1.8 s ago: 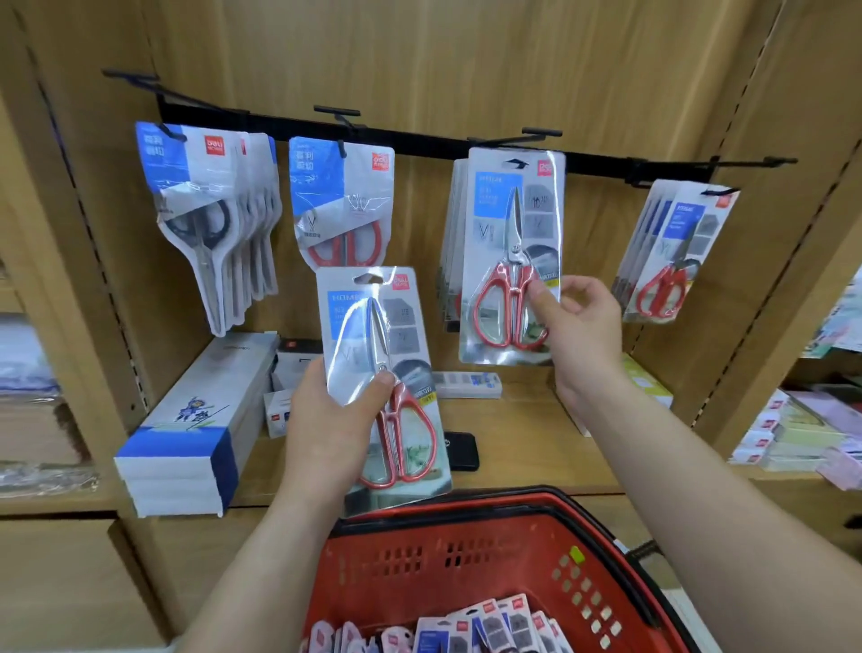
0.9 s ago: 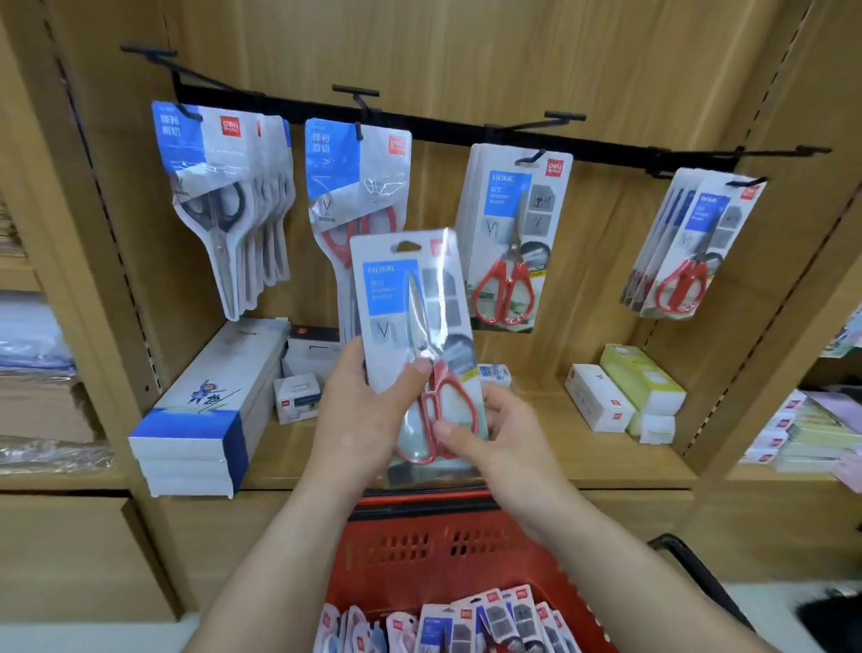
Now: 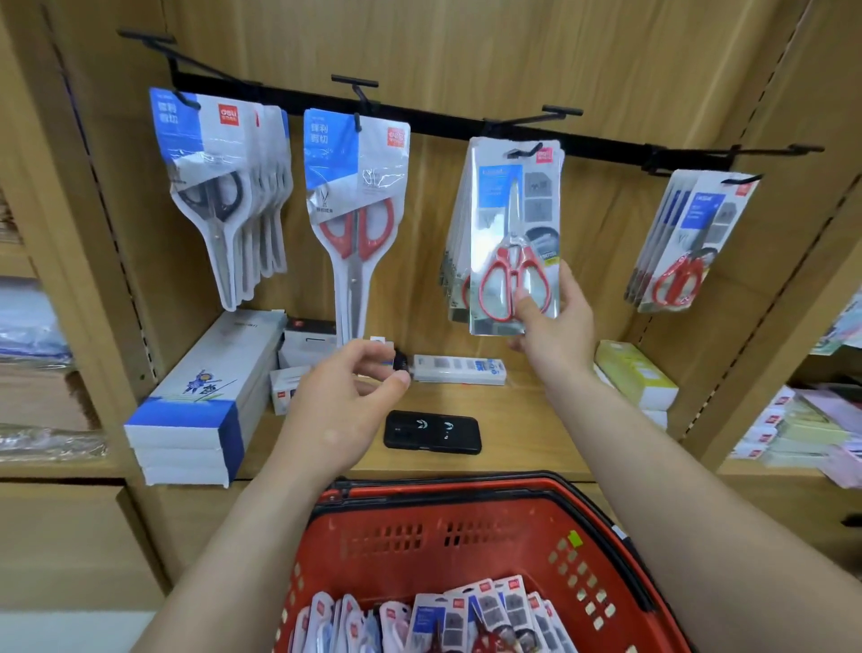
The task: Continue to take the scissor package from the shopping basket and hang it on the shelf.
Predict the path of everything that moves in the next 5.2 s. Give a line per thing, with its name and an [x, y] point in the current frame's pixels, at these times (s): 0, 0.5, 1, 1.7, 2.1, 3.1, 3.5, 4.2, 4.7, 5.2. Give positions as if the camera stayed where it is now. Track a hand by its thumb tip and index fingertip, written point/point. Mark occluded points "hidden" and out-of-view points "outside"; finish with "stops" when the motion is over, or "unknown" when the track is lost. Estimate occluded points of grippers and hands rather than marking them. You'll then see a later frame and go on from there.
red-handled scissors package: [516, 237] [492, 241] stops
red-handled scissors package: hidden hidden hidden hidden hidden [545, 597] [530, 599] [523, 563] [513, 604] [527, 534]
red-handled scissors package: hidden outside outside outside outside [481, 609] [481, 609] [415, 546] [433, 604] [410, 546]
red-handled scissors package: hidden hidden hidden hidden hidden [409, 526] [402, 511] [343, 478] [363, 502] [338, 457]
left hand: [403, 368]/[395, 353] [450, 560]/[434, 544] outside/[417, 628] outside [456, 652]/[446, 640] [466, 577]/[470, 557] [489, 593]/[436, 531] [422, 522]/[374, 489] [434, 578]/[386, 530] [416, 521]/[367, 475]
right hand: [520, 283]/[550, 248] [508, 549]/[516, 532] outside/[540, 650] outside/[522, 652] outside/[524, 647] outside/[513, 589] outside/[507, 579] [538, 561]/[532, 533] [504, 583]/[505, 543] [530, 585]/[523, 577]

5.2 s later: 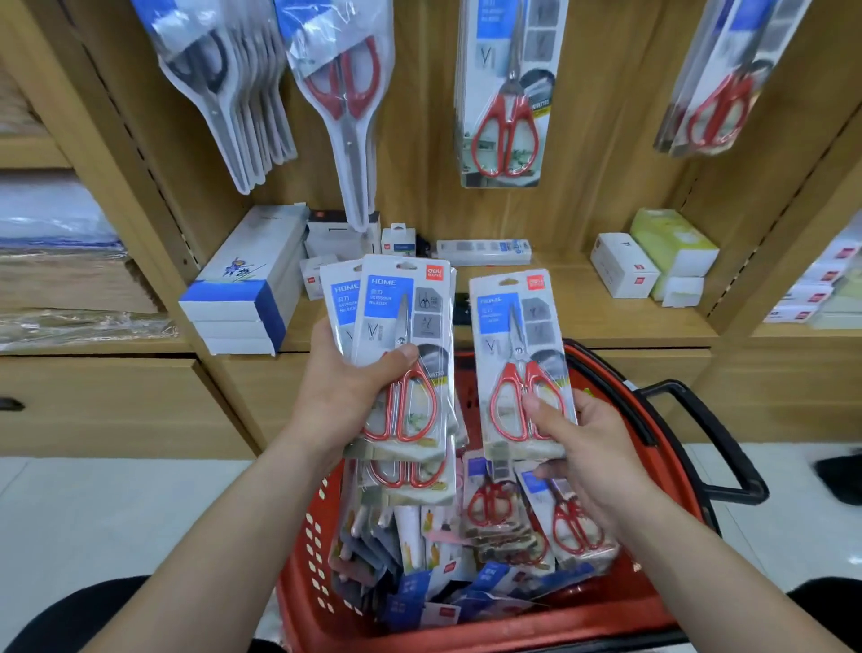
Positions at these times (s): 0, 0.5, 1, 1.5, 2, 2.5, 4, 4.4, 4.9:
red-handled scissors package: [521, 364] [543, 205] [534, 28] [519, 38] [622, 20] [831, 23] [816, 18] [816, 18] hidden
red-handled scissors package: [401, 357] [382, 270] [361, 250] [354, 251] [428, 244] [581, 184] [678, 183] [716, 178] [857, 22]
red-handled scissors package: [342, 299] [311, 216] [288, 199] [287, 203] [354, 183] [504, 137] [574, 197] [608, 221] [612, 185]
red-handled scissors package: hidden hidden hidden hidden hidden hidden hidden [655, 150] [660, 115]
red-handled scissors package: [407, 478] [406, 405] [390, 387] [383, 391] [438, 387] [568, 318] [595, 341] [604, 340] [594, 304]
left hand: [415, 349]/[373, 318] [403, 267]/[357, 238] [381, 248]/[330, 221] [378, 258]/[327, 226] [442, 250]/[395, 214] [597, 182]/[535, 160] [625, 200]/[573, 183] [643, 216]/[574, 177] [634, 180]/[590, 131]
right hand: [521, 402]/[518, 399] [550, 263]/[564, 244] [550, 84]/[557, 79] [539, 85]/[556, 87] [621, 98]/[631, 99] [818, 83]/[834, 73] [682, 237]/[672, 235] [702, 235]/[674, 240] [860, 87]/[840, 98]

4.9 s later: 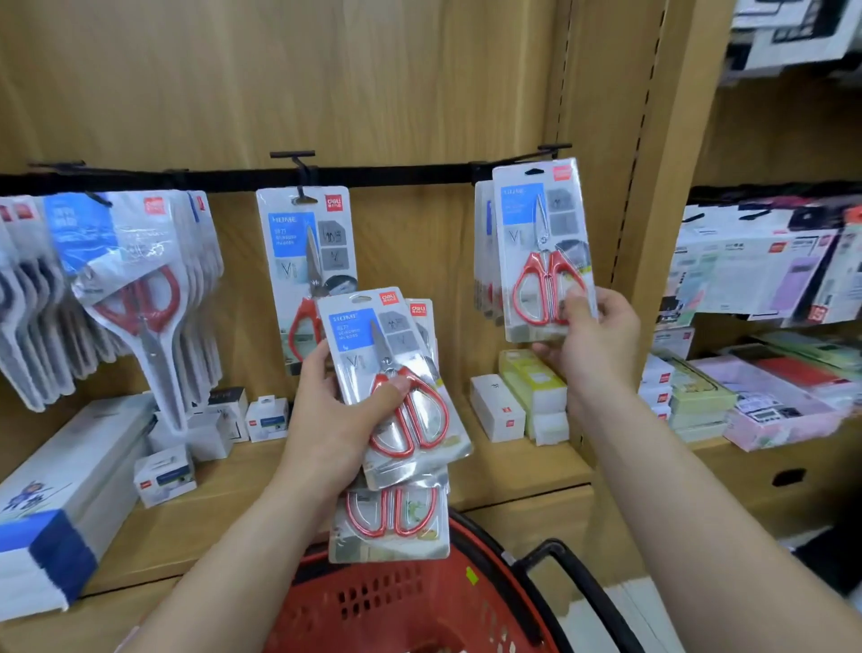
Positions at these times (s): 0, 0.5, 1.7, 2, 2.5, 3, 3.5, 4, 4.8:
red-handled scissors package: [543, 250] [518, 249] [528, 238] hidden hidden hidden hidden hidden hidden
red-handled scissors package: [393, 386] [391, 376] [486, 282] [537, 256] [542, 245] [542, 247] [523, 251] [523, 235] [523, 235]
red-handled scissors package: [420, 323] [418, 313] [457, 292] [470, 294] [456, 303] [451, 307] [438, 308] [449, 317] [503, 296]
red-handled scissors package: [391, 518] [385, 505] [437, 432] [433, 417] [419, 428] [412, 434] [400, 438] [425, 449] [427, 427]
red-handled scissors package: hidden hidden [393, 263] [388, 253] [382, 254] [376, 257] [368, 252] [379, 262] [406, 278]
left hand: [409, 381]/[365, 339] [407, 373]/[365, 327] [450, 315]/[398, 274] [443, 306]/[391, 263] [435, 317]/[384, 265] [428, 319]/[376, 267] [421, 319]/[372, 263] [441, 328]/[384, 272] [416, 341]/[390, 276]
right hand: [576, 285]/[567, 293] [543, 270]/[555, 266] [492, 306]/[489, 315] [545, 289]/[541, 283] [558, 289]/[563, 271] [560, 297]/[584, 264] [546, 292]/[559, 268] [433, 390]/[453, 345] [480, 379]/[491, 358]

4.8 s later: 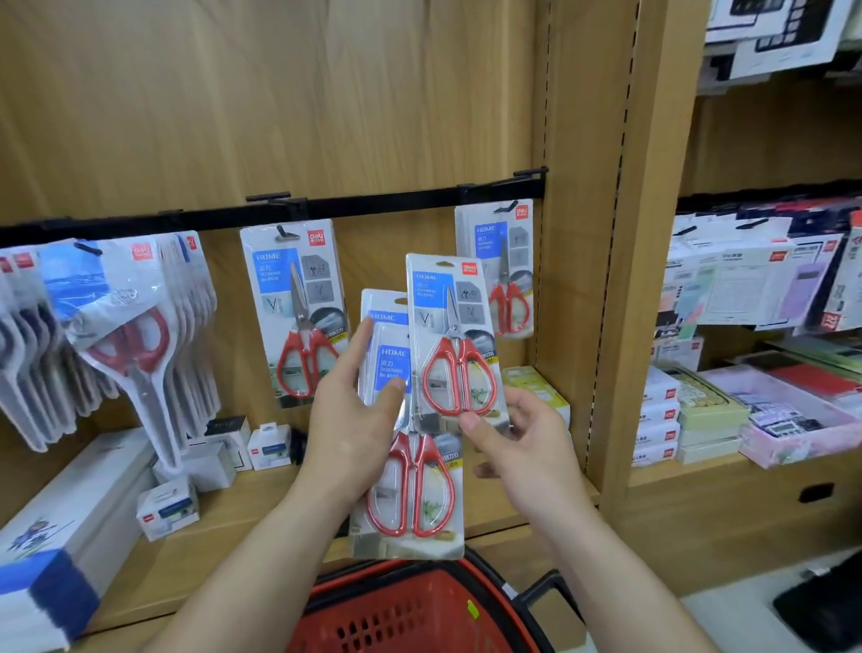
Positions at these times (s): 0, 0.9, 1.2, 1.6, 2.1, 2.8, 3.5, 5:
red-handled scissors package: [455, 343] [516, 315] [518, 276] [494, 277] [477, 271] [477, 271] hidden hidden
red-handled scissors package: [408, 464] [413, 436] [402, 431] [388, 428] [399, 408] [502, 365] [515, 279] hidden
red-handled scissors package: [384, 312] [392, 312] [384, 306] [371, 306] [383, 300] [391, 362] [382, 354] [507, 278]
left hand: [396, 376]/[368, 311] [410, 380]/[398, 340] [399, 376]/[389, 337] [386, 372]/[374, 336] [381, 364]/[361, 314] [380, 372]/[375, 358] [363, 363]/[357, 347] [380, 386]/[367, 350]
right hand: [461, 413]/[473, 390] [520, 372]/[534, 337] [535, 316]/[565, 272] [515, 307]/[534, 272] [410, 438]/[421, 416] [503, 385]/[500, 385] [533, 285]/[548, 258] [518, 303]/[534, 282]

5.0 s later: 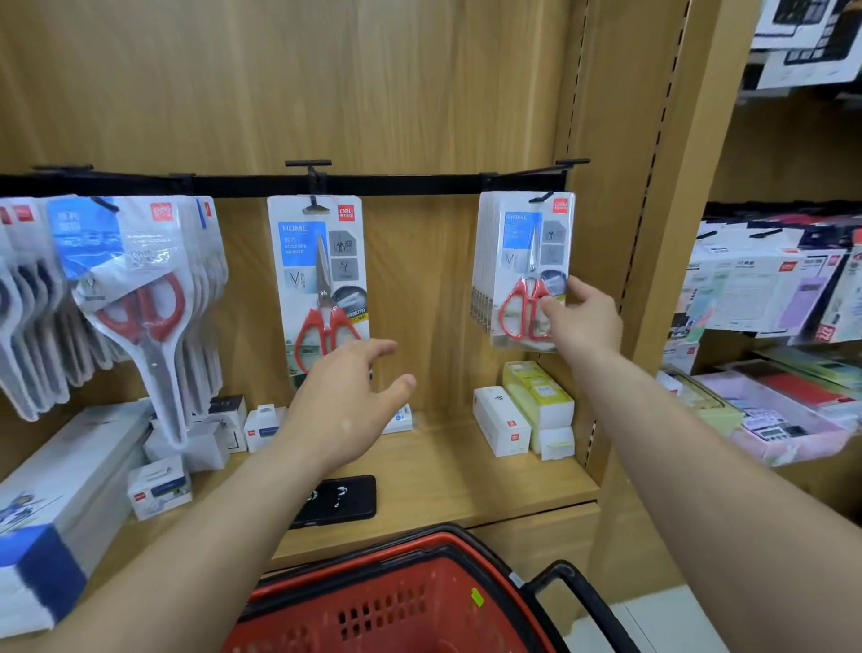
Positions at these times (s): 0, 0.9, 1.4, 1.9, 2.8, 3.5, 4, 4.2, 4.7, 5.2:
red-handled scissors package: [529, 269] [470, 396] stops
left hand: [411, 369]/[394, 332] outside outside outside outside outside outside outside outside/[252, 645] outside/[274, 618]
right hand: [545, 294]/[560, 274] outside outside outside outside outside outside outside/[423, 649] outside outside/[337, 646]

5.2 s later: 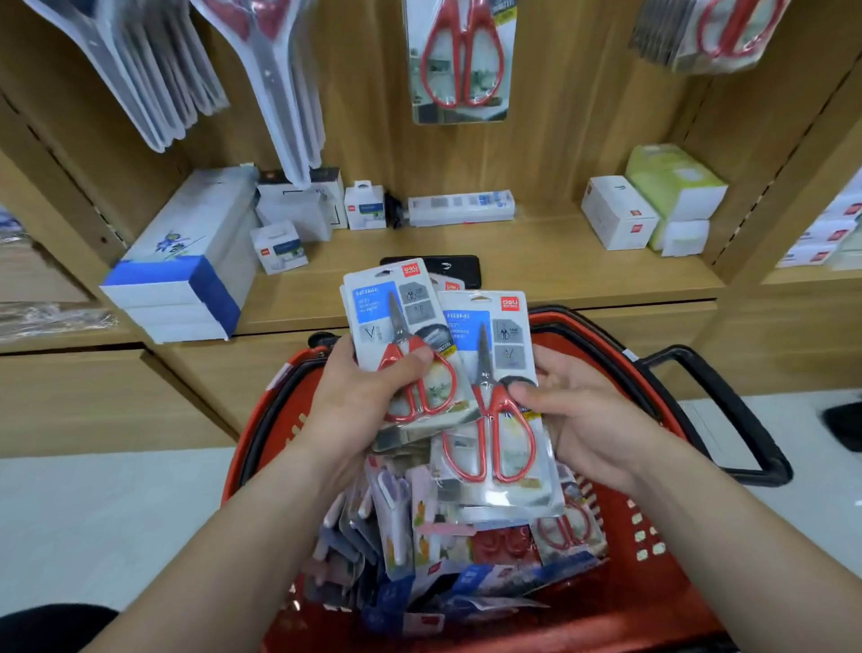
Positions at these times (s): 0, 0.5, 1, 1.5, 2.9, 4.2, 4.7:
red-handled scissors package: [492, 404] [521, 399] [528, 414] [536, 412] outside outside outside
bunch of red-handled scissors packages: [408, 353] [435, 370] [420, 372] [436, 376] [590, 128] [561, 101] [577, 153]
left hand: [434, 355]/[417, 335] [456, 377]/[435, 344] [432, 376]/[414, 347] [445, 374]/[435, 351] [630, 113]/[583, 78] [587, 88]/[552, 46] [598, 153]/[578, 116]
right hand: [502, 396]/[478, 359] [503, 352]/[492, 339] [526, 370]/[534, 350] [532, 371]/[522, 353] outside outside [660, 174]/[649, 152]

